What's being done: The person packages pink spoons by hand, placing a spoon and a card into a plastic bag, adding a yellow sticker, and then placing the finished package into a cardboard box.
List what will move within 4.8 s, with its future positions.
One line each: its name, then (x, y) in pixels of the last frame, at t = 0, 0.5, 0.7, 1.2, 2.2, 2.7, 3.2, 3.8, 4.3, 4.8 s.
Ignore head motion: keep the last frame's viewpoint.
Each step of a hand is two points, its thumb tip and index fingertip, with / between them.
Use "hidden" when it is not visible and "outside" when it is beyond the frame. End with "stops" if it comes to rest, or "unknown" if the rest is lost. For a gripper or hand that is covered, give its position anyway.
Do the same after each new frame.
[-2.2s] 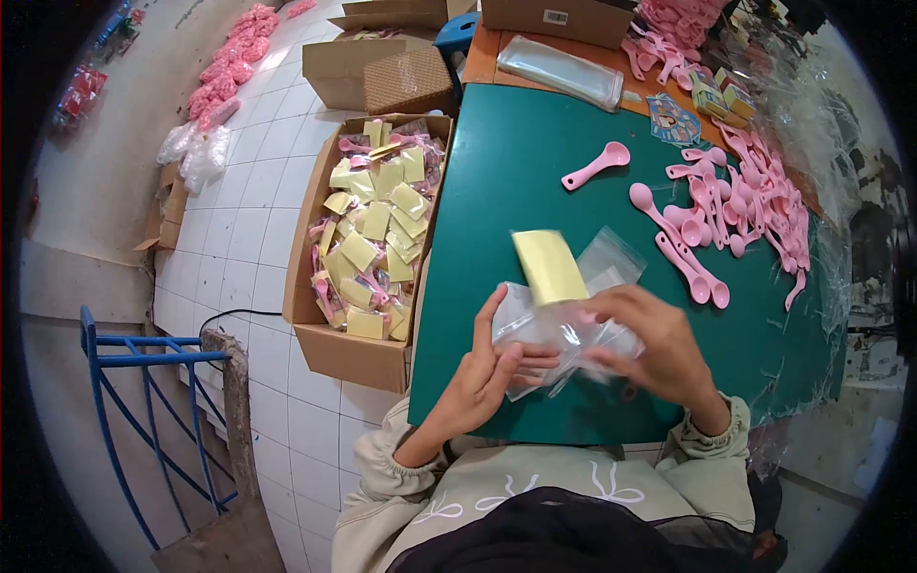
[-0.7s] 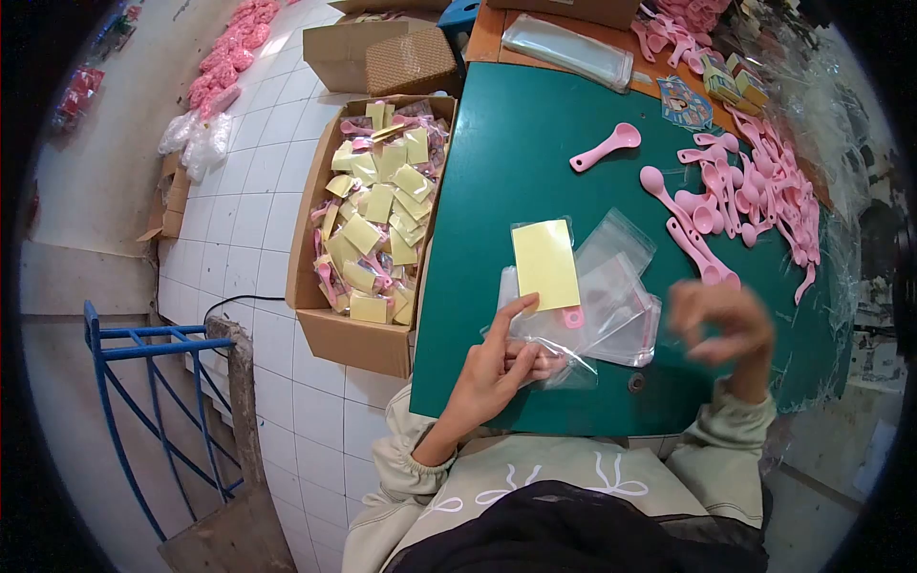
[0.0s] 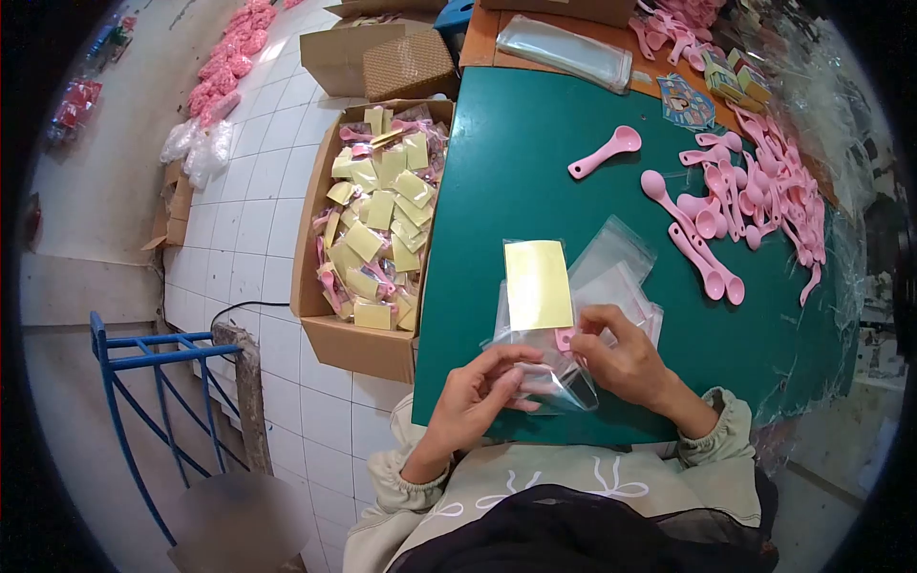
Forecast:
pink plastic spoon: (719, 269) (719, 269) (719, 269) (719, 269) (715, 258) (715, 218) (666, 232) (643, 232) (640, 197) (625, 246)
clear plastic bag: (610, 261) (610, 261) (610, 261) (610, 261) (610, 261) (610, 254) (606, 260) (572, 239) (574, 232) (592, 252)
left hand: (514, 370)/(534, 350) (531, 366)/(527, 353) (537, 365)/(531, 354) (533, 360)/(517, 342) (578, 290)/(564, 257) (590, 270)/(593, 237) (591, 259)/(585, 247) (553, 239)/(558, 229) (572, 229)/(571, 222) (590, 258)/(591, 232)
right hand: (575, 355)/(573, 342) (582, 351)/(588, 341) (584, 337)/(586, 332) (583, 328)/(587, 314) (720, 269)/(723, 256) (723, 216)/(731, 195) (663, 218)/(659, 178) (644, 215)/(649, 176) (682, 207)/(680, 204) (690, 244)/(674, 240)

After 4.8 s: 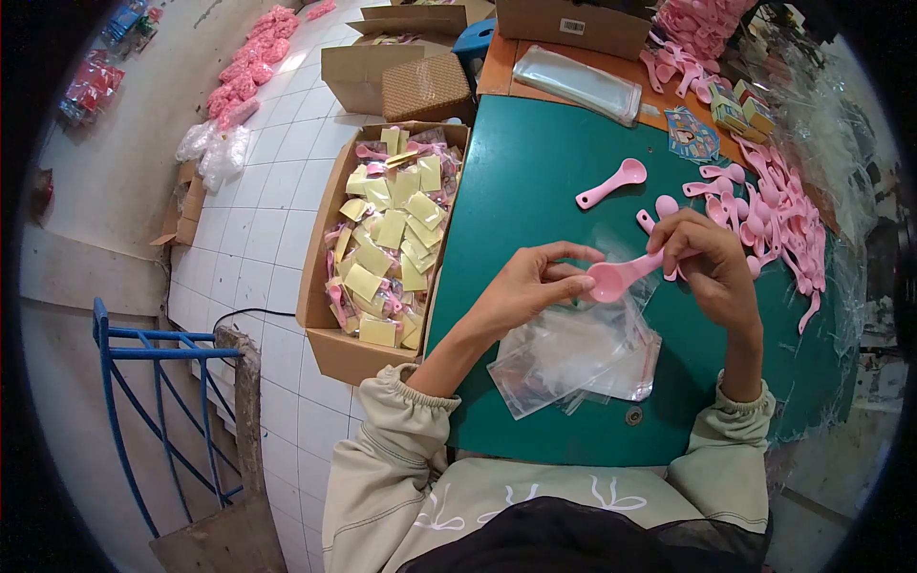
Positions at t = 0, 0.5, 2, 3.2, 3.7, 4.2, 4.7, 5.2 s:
pink plastic spoon: (626, 274) (635, 275) (543, 313) (566, 372) (573, 364) (567, 355) (566, 362) (562, 369)
clear plastic bag: (595, 279) (597, 280) (565, 273) (588, 359) (584, 357) (553, 332) (552, 334) (547, 342)
printed card with yellow back: hidden hidden (678, 137) (581, 348) (583, 350) (549, 308) (549, 313) (543, 319)
left hand: (593, 285)/(595, 260) (596, 286)/(599, 260) (541, 249)/(567, 259) (535, 374)/(534, 319) (526, 370)/(499, 311) (518, 408)/(509, 356) (521, 402)/(504, 348) (529, 398)/(527, 351)
right hand: (687, 272)/(672, 269) (690, 272)/(678, 266) (709, 154)/(708, 122) (609, 357)/(641, 345) (616, 361)/(619, 334) (557, 422)/(556, 405) (542, 433)/(550, 419) (638, 440)/(645, 423)

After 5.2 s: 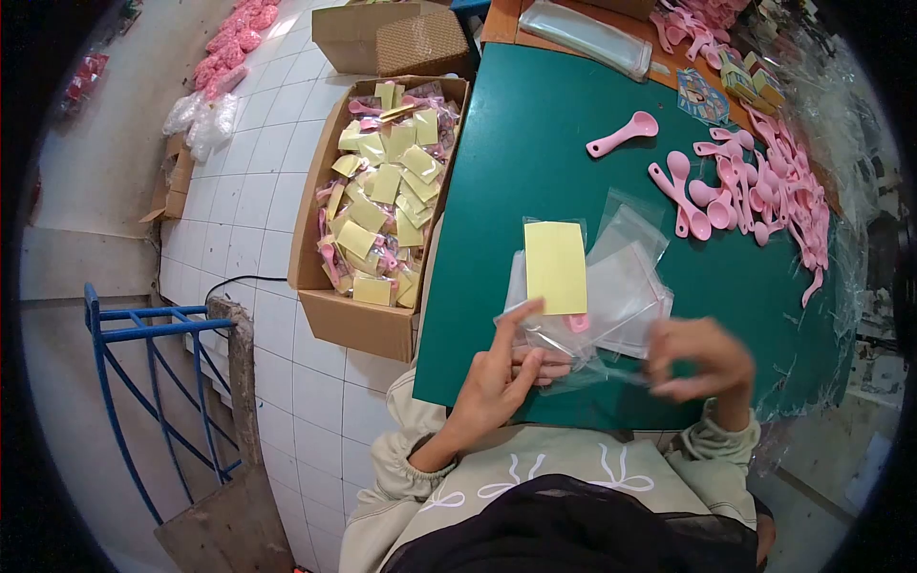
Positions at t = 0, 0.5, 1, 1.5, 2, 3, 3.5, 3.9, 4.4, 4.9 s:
pink plastic spoon: (577, 321) (576, 322) (580, 355) (578, 361) (574, 362) hidden hidden hidden hidden hidden
clear plastic bag: (557, 294) (556, 296) (557, 317) (553, 314) (548, 314) hidden hidden hidden hidden hidden
printed card with yellow back: (555, 268) (554, 269) (556, 301) (553, 307) (547, 307) hidden hidden hidden hidden hidden
pink plastic spoon: (623, 133) (623, 133) (623, 133) (623, 133) (623, 133) (645, 149) (659, 159) (654, 151) (614, 184) (602, 182)
clear plastic bag: (626, 236) (626, 236) (626, 236) (626, 236) (626, 236) (626, 236) (618, 227) (602, 223) (590, 221) (600, 166)
left hand: (540, 354)/(537, 303) (529, 354)/(551, 340) (528, 377)/(525, 362) (532, 374)/(524, 362) (528, 374)/(521, 341) (611, 230)/(590, 215) (608, 201)/(588, 169) (609, 199)/(588, 159) (590, 162)/(602, 169) (579, 151)/(608, 156)
right hand: (658, 400)/(666, 381) (626, 358)/(626, 312) (589, 373)/(594, 361) (588, 356)/(592, 352) (586, 356)/(588, 319) (637, 149)/(618, 128) (687, 123)/(685, 108) (692, 116)/(691, 103) (644, 141)/(656, 128) (687, 78)/(687, 84)

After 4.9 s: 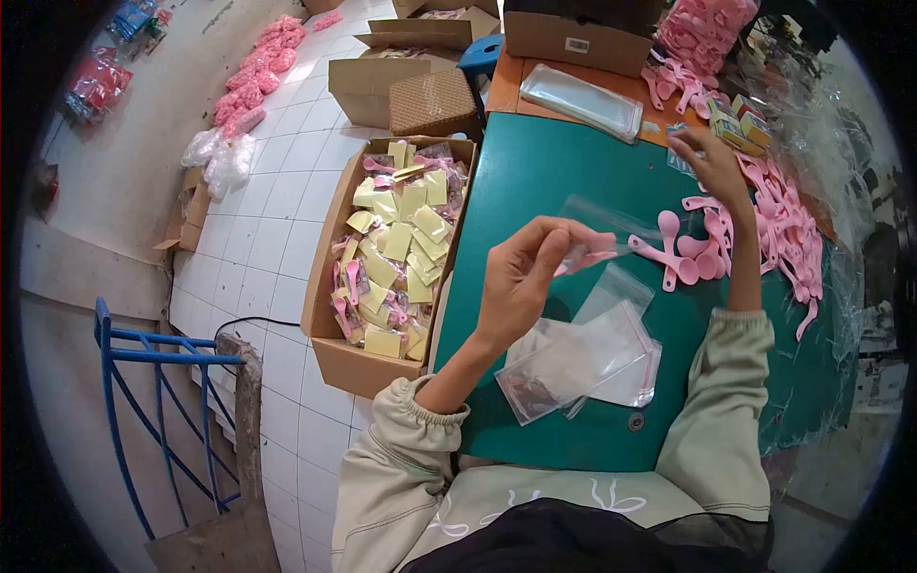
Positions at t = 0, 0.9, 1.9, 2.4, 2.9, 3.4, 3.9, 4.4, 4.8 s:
pink plastic spoon: (585, 256) (585, 298) (597, 273) (595, 255) (589, 249) (574, 239) (574, 249) (573, 259) (574, 257)
clear plastic bag: (585, 241) (600, 279) (610, 251) (600, 236) (595, 229) (562, 219) (563, 221) (560, 234) (560, 234)
printed card with yellow back: (682, 152) (658, 278) (606, 244) (594, 226) (577, 218) (562, 198) (560, 201) (558, 217) (558, 213)
left hand: (563, 233)/(589, 234) (589, 266)/(601, 268) (571, 269)/(547, 206) (560, 252)/(525, 187) (544, 237)/(512, 185) (546, 245)/(523, 224) (548, 268)/(537, 228) (544, 268)/(530, 221) (548, 266)/(563, 254)
right hand: (671, 140)/(673, 144) (688, 267)/(679, 251) (639, 236)/(650, 234) (637, 228)/(647, 229) (650, 236)/(628, 224) (595, 252)/(588, 211) (562, 287)/(565, 270) (575, 327)/(585, 314) (794, 234)/(799, 217)

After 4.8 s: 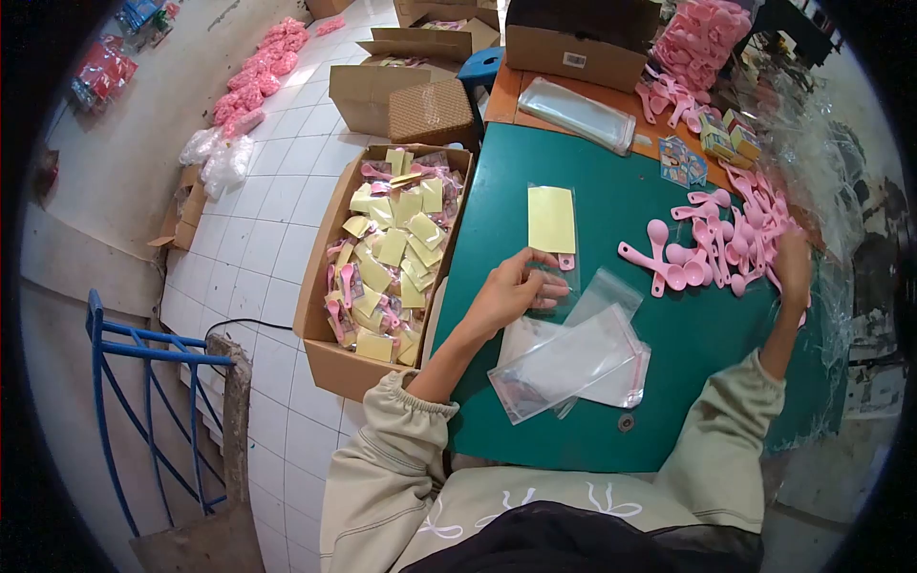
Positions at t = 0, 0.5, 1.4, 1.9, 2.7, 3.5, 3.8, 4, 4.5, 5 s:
pink plastic spoon: (566, 261) (582, 254) (578, 262) (531, 266) hidden hidden hidden hidden hidden hidden
clear plastic bag: (553, 239) (563, 239) (555, 232) (512, 230) hidden hidden hidden hidden hidden hidden
printed card with yellow back: (552, 219) (559, 221) (553, 225) (511, 221) hidden hidden hidden hidden hidden hidden
pink plastic spoon: (655, 265) (655, 265) (655, 265) (649, 258) (659, 253) (643, 263) (636, 283) (635, 288) (634, 280) (633, 255)
left hand: (541, 270)/(556, 259) (543, 270)/(550, 259) (550, 265)/(535, 253) (497, 265)/(485, 226) (587, 300)/(578, 272) (579, 298)/(581, 271) (572, 276)/(578, 257) (580, 270)/(577, 233) (591, 300)/(588, 266) (595, 288)/(584, 249)
right hand: (782, 242)/(786, 226) (589, 271)/(595, 257) (584, 248)/(590, 247) (636, 247)/(633, 228) (672, 218)/(665, 205) (660, 232)/(659, 225) (647, 250)/(649, 244) (644, 254)/(647, 247) (649, 245)/(651, 238) (657, 221)/(668, 205)

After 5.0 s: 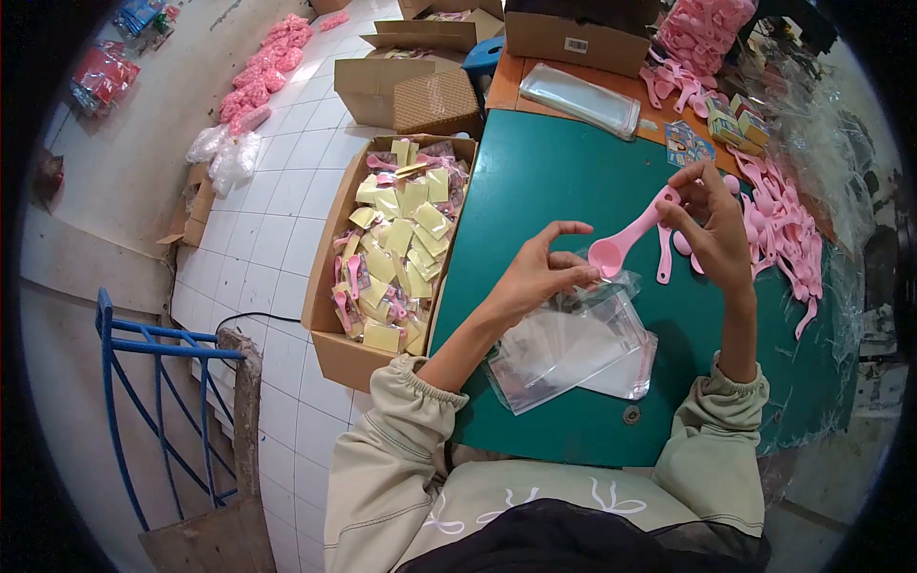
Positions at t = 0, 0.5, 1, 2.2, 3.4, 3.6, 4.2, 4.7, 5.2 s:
pink plastic spoon: (630, 235) (635, 239) (610, 249) (562, 280) (582, 286) (585, 287) (596, 235) hidden hidden
clear plastic bag: (592, 286) (595, 280) (595, 259) (578, 268) (605, 279) (599, 269) (605, 220) (566, 218) (566, 214)
printed card with yellow back: hidden hidden (691, 144) (654, 207) (605, 270) (599, 255) (592, 208) (560, 194) (562, 194)
left hand: (597, 275)/(587, 235) (596, 262)/(592, 234) (582, 245)/(600, 255) (573, 230)/(596, 240) (592, 264)/(593, 232) (586, 263)/(568, 213) (555, 235)/(536, 184) (546, 249)/(523, 216) (545, 251)/(528, 219)
right hand: (661, 204)/(672, 187) (666, 205)/(679, 189) (641, 213)/(653, 205) (684, 196)/(681, 170) (609, 266)/(621, 248) (623, 258)/(641, 244) (628, 202)/(643, 204) (585, 264)/(581, 243) (577, 281)/(577, 272)

